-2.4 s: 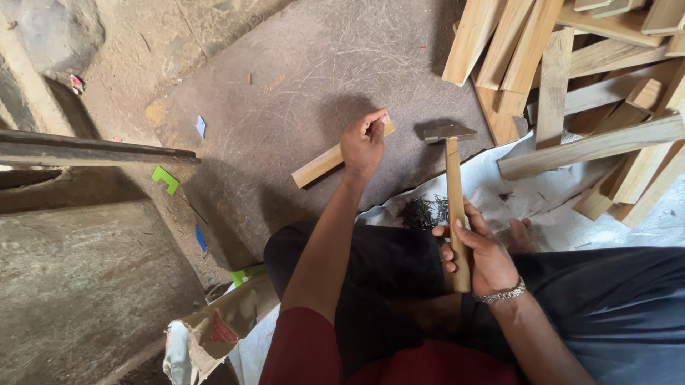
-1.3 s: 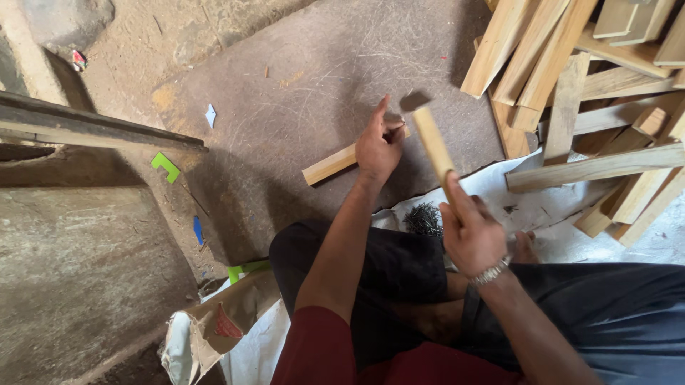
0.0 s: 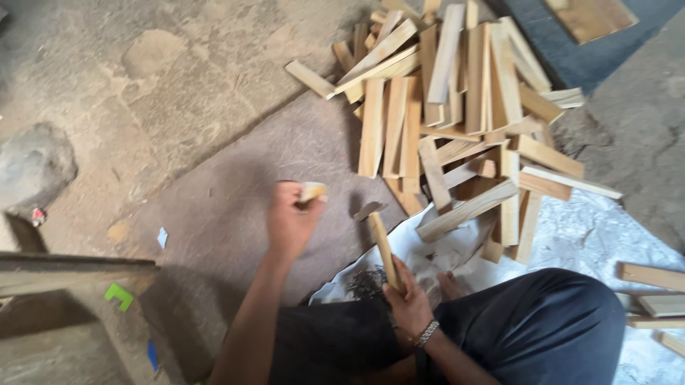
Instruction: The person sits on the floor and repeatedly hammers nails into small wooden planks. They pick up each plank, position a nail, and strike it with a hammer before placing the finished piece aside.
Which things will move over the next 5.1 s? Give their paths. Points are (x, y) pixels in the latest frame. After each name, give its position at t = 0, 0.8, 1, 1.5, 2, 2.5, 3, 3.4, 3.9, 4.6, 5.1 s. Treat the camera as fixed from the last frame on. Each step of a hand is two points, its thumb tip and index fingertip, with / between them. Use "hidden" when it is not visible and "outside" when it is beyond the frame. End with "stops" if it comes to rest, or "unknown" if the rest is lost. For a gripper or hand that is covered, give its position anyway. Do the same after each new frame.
wooden-handled hammer: (383, 246) (396, 263) (401, 262) (392, 259) (379, 232) (382, 248) (384, 247) (383, 247) (339, 222) (343, 206) (364, 244)
small wooden plank: (310, 192) (306, 233) (305, 232) (295, 230) (295, 230) (295, 230) (283, 236) (286, 237) (290, 238) stops
left hand: (322, 196)/(302, 188) (322, 235)/(310, 222) (352, 226)/(340, 213) (386, 289)/(386, 286) (391, 292)/(390, 280) (332, 235)/(329, 231) (314, 200)/(313, 195) (316, 202)/(315, 195) (318, 205)/(298, 186) (316, 208)/(290, 184) (317, 214)/(299, 191)
right hand: (385, 286)/(396, 254) (394, 290)/(404, 261) (397, 286)/(406, 259) (390, 284)/(398, 256) (381, 274)/(390, 236) (382, 271)/(390, 242) (386, 273)/(390, 246) (384, 277)/(391, 248) (356, 259)/(349, 224) (361, 251)/(360, 220) (372, 283)/(375, 248)

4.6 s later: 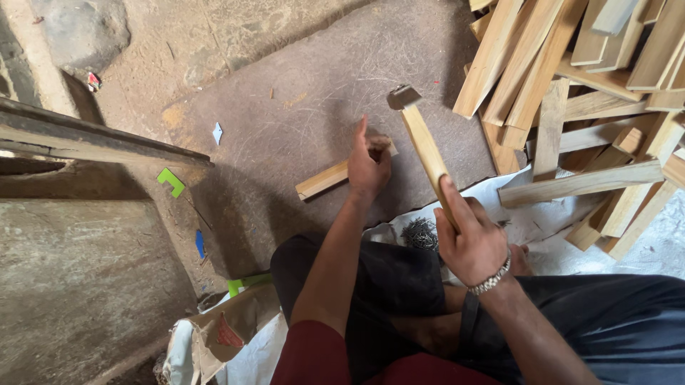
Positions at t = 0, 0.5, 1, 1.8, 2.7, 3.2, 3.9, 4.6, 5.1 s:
wooden-handled hammer: (430, 158) (439, 204) (455, 213) (456, 197) (446, 215) (447, 221) (419, 209) (443, 227) (442, 224)
small wooden plank: (345, 171) (340, 172) (358, 121) outside outside hidden hidden hidden hidden
small pale wooden plank: outside outside outside outside (546, 122) (332, 194) (332, 194) (324, 192) (323, 185)
left hand: (385, 149)/(363, 115) (383, 154)/(369, 124) (399, 152)/(398, 128) outside (472, 159)/(467, 149) (371, 213)/(369, 198) (421, 251)/(422, 247) (368, 160)/(369, 152) (372, 156)/(372, 150)
right hand: (440, 215)/(450, 180) (438, 249)/(453, 213) (449, 247)/(459, 216) (452, 239)/(447, 217) (444, 244)/(439, 239) (433, 253)/(445, 231) (414, 247)/(434, 213) (442, 247)/(438, 244) (445, 243)/(439, 230)

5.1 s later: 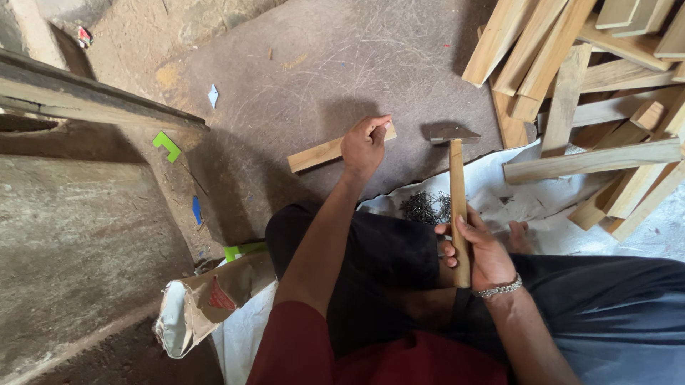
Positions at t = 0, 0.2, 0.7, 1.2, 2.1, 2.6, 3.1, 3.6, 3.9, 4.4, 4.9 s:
wooden-handled hammer: (458, 198) (459, 197) (421, 153) (418, 152) (448, 197) (451, 198) (446, 200) (439, 159) (432, 172) (435, 165) (455, 197)
small pale wooden plank: (339, 149) (338, 148) (333, 149) (334, 149) (332, 159) (367, 123) (351, 144) (348, 148) stops
left hand: (388, 123)/(389, 116) (387, 124)/(390, 117) (389, 128)/(379, 102) (390, 130)/(372, 96) (383, 140)/(383, 120) (333, 105)/(300, 91) (372, 145)/(361, 124) (433, 240)/(434, 226) (435, 236)/(438, 225) (429, 220)/(425, 208) (391, 156)/(393, 149)
right hand: (461, 217)/(454, 204) (457, 221)/(461, 194) (423, 203)/(437, 166) (420, 201)/(430, 165) (439, 231)/(461, 199) (440, 232)/(459, 201) (435, 230)/(457, 196) (436, 207)/(453, 169) (430, 217)/(448, 178) (432, 211)/(451, 175) (445, 225)/(464, 191)

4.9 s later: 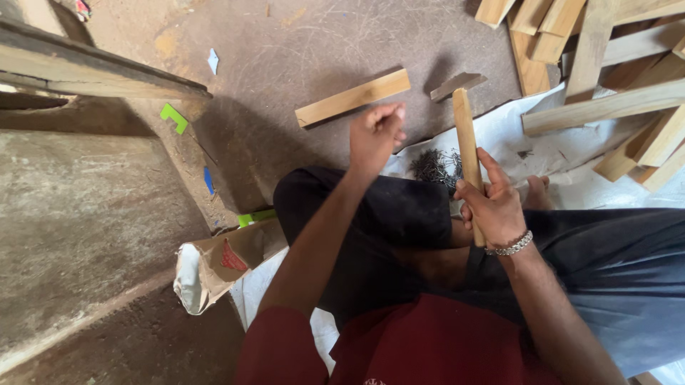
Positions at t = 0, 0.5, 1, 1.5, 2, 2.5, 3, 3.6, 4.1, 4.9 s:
wooden-handled hammer: (468, 155) (471, 152) (465, 144) (429, 107) (428, 105) (436, 118) (473, 152) (497, 113) (483, 121) (474, 166)
small pale wooden plank: (352, 97) (351, 96) (347, 94) (342, 96) (341, 99) (349, 102) (369, 94) outside outside hidden
small two-tone wooden plank: (666, 139) (666, 139) (666, 139) (666, 139) (666, 139) (666, 139) (666, 139) (666, 139) outside (502, 75)
left hand: (399, 117)/(401, 110) (400, 72)/(401, 63) (402, 75)/(405, 61) (401, 80)/(382, 37) (402, 80)/(376, 35) (390, 85)/(368, 46) (369, 107)/(363, 81) outside (683, 145)/outside (463, 76)/(456, 37)
right hand: (458, 185)/(478, 149) (461, 184)/(479, 150) (454, 184)/(478, 147) (430, 155)/(440, 111) (435, 160)/(444, 117) (441, 169)/(449, 127) (486, 179)/(451, 185) (476, 181)/(480, 157) (464, 187)/(458, 176) (467, 192)/(481, 161)

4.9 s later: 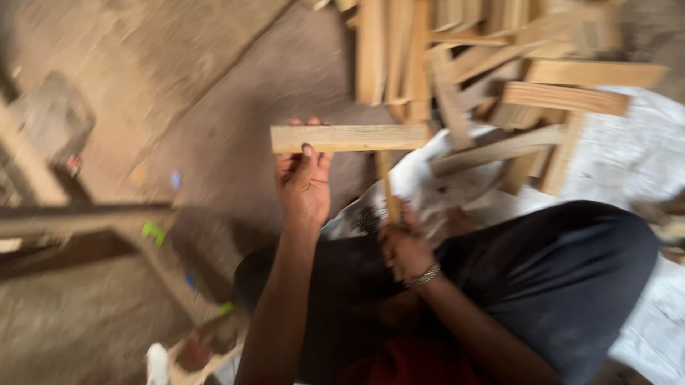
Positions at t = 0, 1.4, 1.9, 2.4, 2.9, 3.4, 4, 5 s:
wooden-handled hammer: (390, 203) (347, 191) (381, 207) (381, 208) (381, 204) (380, 201) (381, 202) (320, 168)
small two-tone wooden plank: (350, 138) (278, 187) stops
left hand: (309, 150)/(296, 127) (376, 234)/(375, 231) (353, 211)/(352, 206) (314, 176)/(318, 168) (312, 162)/(311, 153) (313, 152)/(312, 145) (314, 154)/(314, 146) (320, 156)/(293, 135)
right hand: (389, 227)/(396, 198) (353, 225)/(356, 188) (376, 231)/(390, 197) (380, 231)/(387, 203) (380, 228)/(387, 200) (380, 226)/(387, 198) (381, 220)/(387, 192) (338, 210)/(330, 178)

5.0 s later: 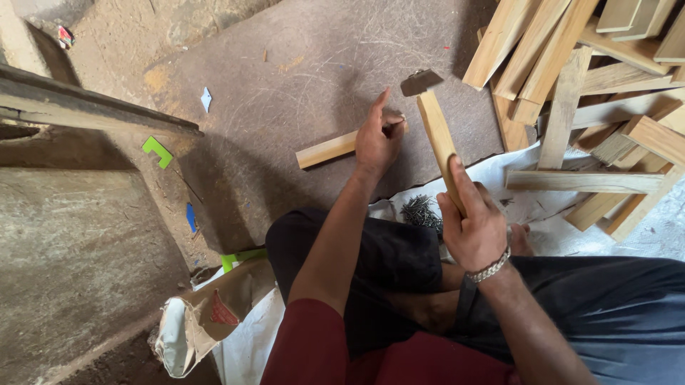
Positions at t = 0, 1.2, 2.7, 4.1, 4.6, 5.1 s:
wooden-handled hammer: (442, 144) (467, 192) (445, 167) (473, 195) (468, 183) (445, 148)
small two-tone wooden plank: (349, 144) (346, 148) (368, 144) (362, 134) (359, 138) (353, 139)
left hand: (402, 123)/(385, 88) (401, 129)/(398, 107) (447, 241)/(445, 223) (410, 111)/(415, 102) (411, 119)/(416, 107) (408, 121)/(393, 84)
right hand: (442, 197)/(459, 161) (453, 227)/(480, 194) (441, 213)/(458, 173) (461, 224)/(482, 190) (455, 220)/(480, 180) (443, 195)/(457, 156)

